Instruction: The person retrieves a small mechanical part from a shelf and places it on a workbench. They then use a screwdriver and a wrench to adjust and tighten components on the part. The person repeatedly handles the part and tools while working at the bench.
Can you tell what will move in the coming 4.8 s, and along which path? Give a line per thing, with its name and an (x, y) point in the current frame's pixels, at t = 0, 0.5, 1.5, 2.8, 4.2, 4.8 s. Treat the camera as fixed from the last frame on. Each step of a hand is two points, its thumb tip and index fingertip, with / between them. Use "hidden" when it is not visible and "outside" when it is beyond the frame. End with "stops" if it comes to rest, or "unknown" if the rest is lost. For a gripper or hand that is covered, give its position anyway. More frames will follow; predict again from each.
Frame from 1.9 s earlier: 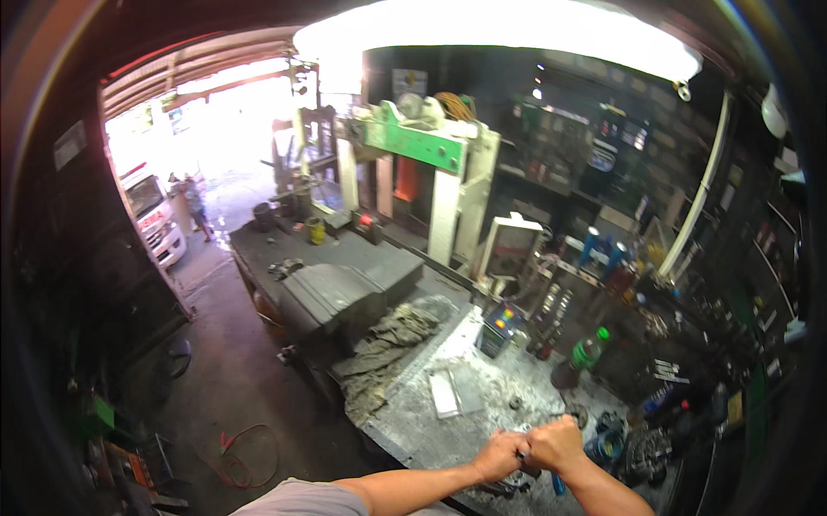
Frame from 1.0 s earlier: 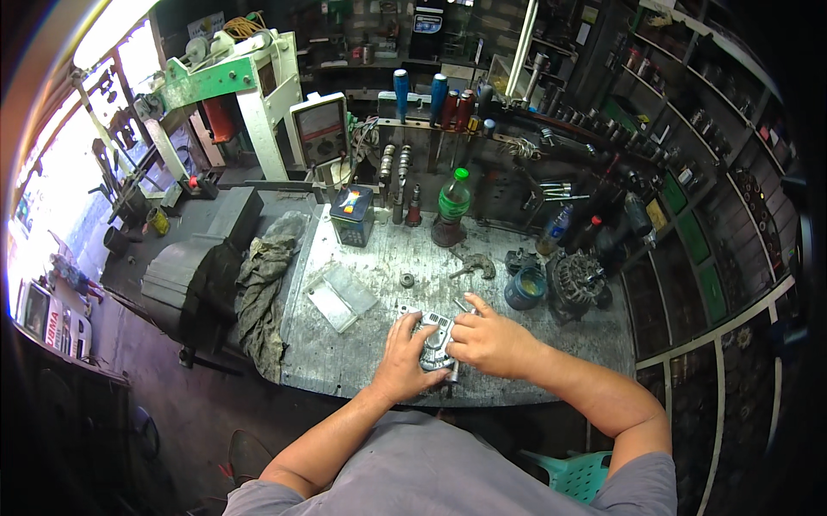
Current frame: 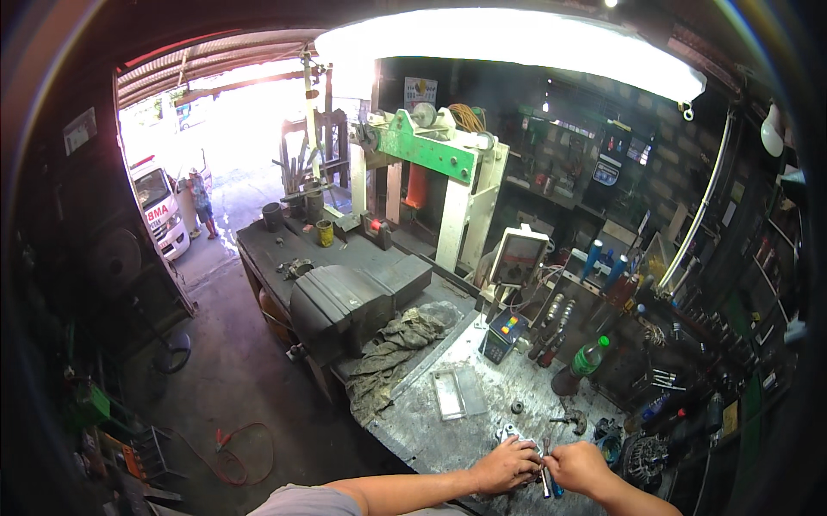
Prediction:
silver alternator: (522, 457) (515, 460) (514, 460) (512, 463) (504, 479) (501, 470)
left hand: (529, 477)/(536, 468) (523, 480)/(528, 471) (518, 479)/(524, 470) (520, 478)/(525, 471) (500, 486)/(527, 457) (504, 482)/(527, 455)
right hand: (542, 461)/(548, 462) (542, 465)/(542, 454) (535, 477)/(536, 477) (533, 473)/(538, 474) (522, 478)/(522, 469) (514, 474)/(520, 472)

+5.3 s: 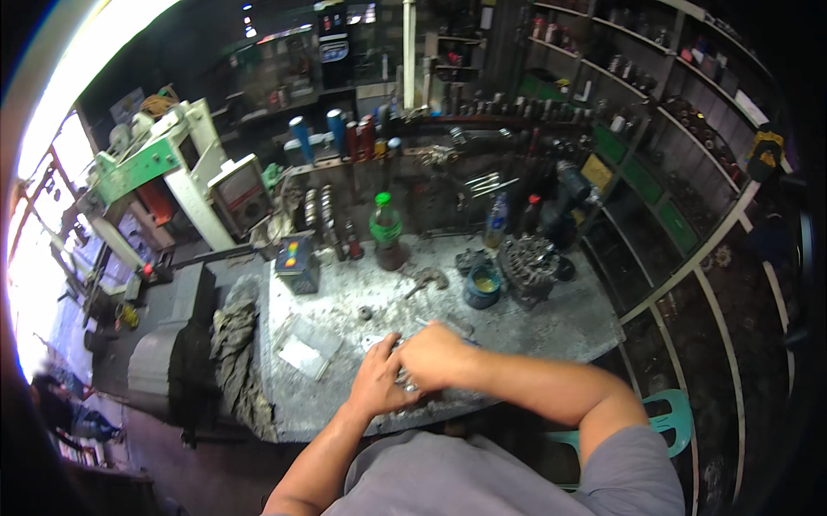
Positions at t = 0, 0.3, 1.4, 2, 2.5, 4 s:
silver alternator: (407, 377) (399, 373) (411, 363) (411, 356) (407, 358) (406, 351)
left hand: (418, 391)/(408, 344) (396, 386)/(385, 368) (410, 368)/(407, 355) (411, 366)/(410, 353) (413, 367)/(410, 354) (427, 381)/(420, 369)
right hand: (427, 376)/(422, 368) (415, 359)/(411, 360) (410, 357)/(407, 348) (400, 357)/(401, 349) (398, 358)/(400, 346) (423, 356)/(399, 355)

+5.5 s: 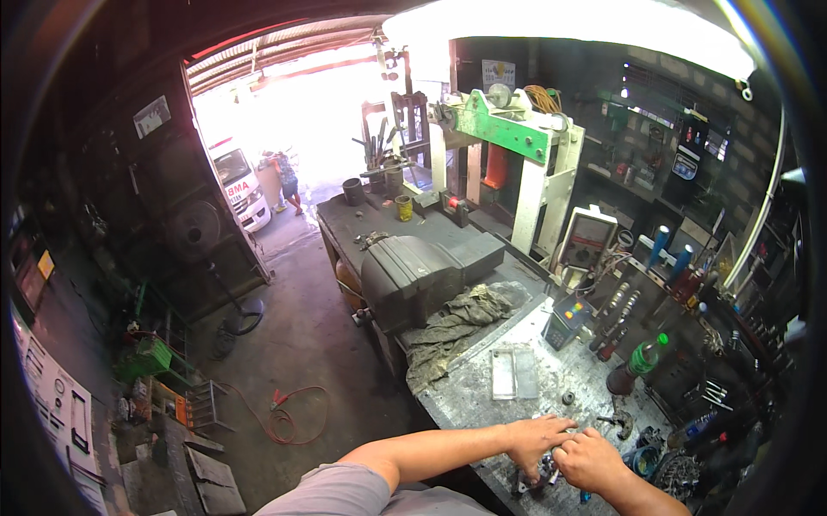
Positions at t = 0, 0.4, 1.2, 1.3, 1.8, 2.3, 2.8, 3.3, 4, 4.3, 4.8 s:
right hand: (554, 465)/(565, 462) (554, 464)/(561, 466) (556, 476)/(564, 475) (558, 471)/(566, 472) (564, 475)/(564, 474) (552, 479)/(560, 477) (560, 480)/(563, 480) (566, 475)/(567, 475) (547, 479)/(554, 477) (553, 478)/(560, 480) (560, 476)/(562, 476)

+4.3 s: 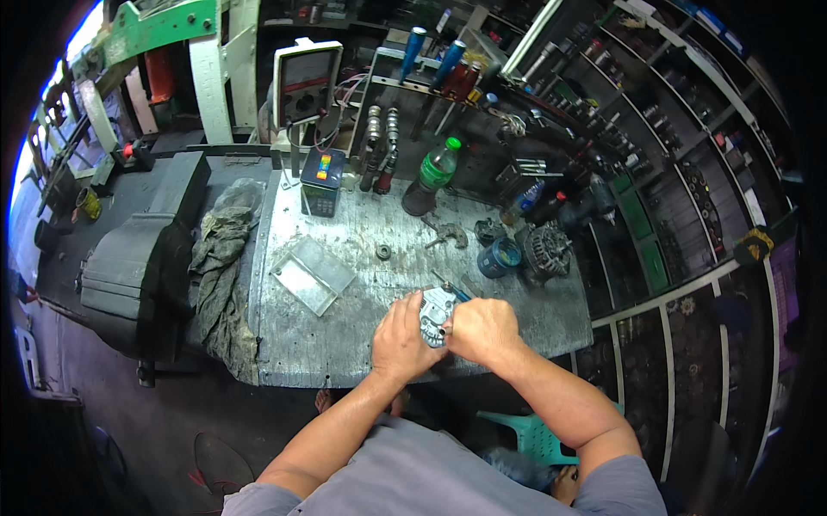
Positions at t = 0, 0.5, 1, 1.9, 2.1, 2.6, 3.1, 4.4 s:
left hand: (444, 338)/(418, 289) (440, 348)/(425, 286) (447, 342)/(421, 290) (431, 349)/(434, 286) (435, 345)/(429, 283) (439, 349)/(427, 286) (445, 341)/(424, 286) (440, 306)/(429, 277)
right hand: (454, 335)/(463, 332) (463, 331)/(463, 330) (453, 332)/(466, 331) (455, 341)/(456, 334) (447, 333)/(456, 328) (468, 331)/(465, 331) (453, 341)/(461, 333) (446, 310)/(455, 295)

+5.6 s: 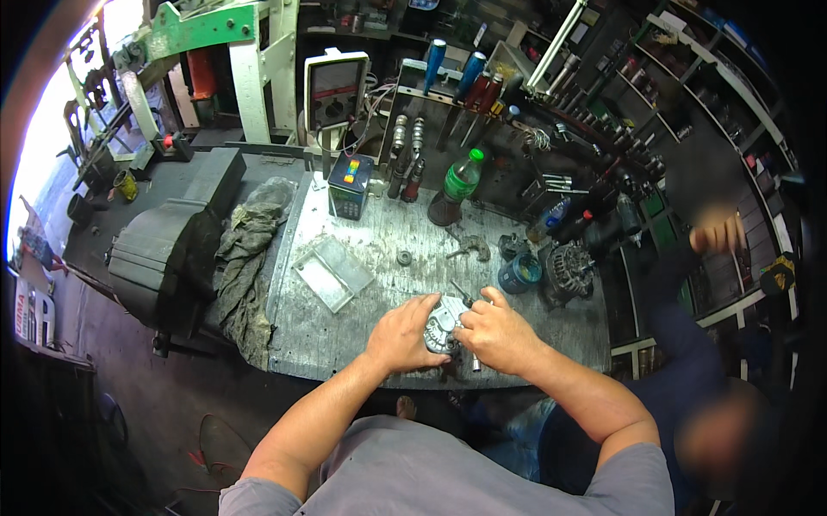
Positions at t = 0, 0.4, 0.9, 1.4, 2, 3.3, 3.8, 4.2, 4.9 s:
silver alternator: (445, 328) (440, 328) (438, 326) (439, 327) (433, 324) (434, 320) (419, 318) (419, 315) (430, 340)
left hand: (444, 356)/(435, 293) (440, 355)/(439, 293) (441, 353)/(430, 295) (441, 354)/(436, 292) (436, 344)/(429, 294) (446, 350)/(419, 296) (428, 339)/(435, 323) (420, 336)/(430, 324) (427, 345)/(429, 313)
right hand: (468, 339)/(468, 340) (456, 348)/(461, 345) (452, 341)/(457, 341) (462, 340)/(461, 339) (437, 342)/(449, 340) (456, 347)/(456, 337) (445, 317)/(451, 310) (435, 333)/(438, 331) (432, 340)/(426, 326)

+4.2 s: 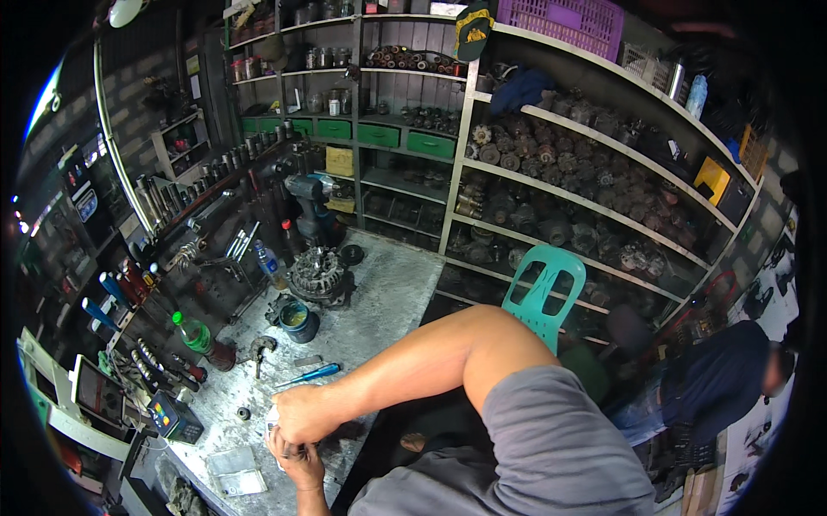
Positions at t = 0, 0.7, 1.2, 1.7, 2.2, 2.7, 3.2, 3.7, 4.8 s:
silver alternator: (287, 432) (314, 433) (318, 437) (306, 438) (303, 422) stops
left hand: (307, 439)/(298, 428) (317, 437)/(290, 423) (322, 433)/(282, 419) (319, 433)/(278, 413) (326, 433)/(275, 409) (327, 430)/(275, 410) (328, 428)/(276, 410) (329, 437)/(267, 421) (326, 432)/(272, 422)
right hand: (298, 435)/(299, 430) (308, 436)/(295, 434) (316, 439)/(315, 428) (312, 439)/(314, 434) (300, 395)/(302, 396) (308, 407)/(307, 396) (308, 412)/(310, 403) (289, 416)/(289, 417) (292, 419)/(293, 418)

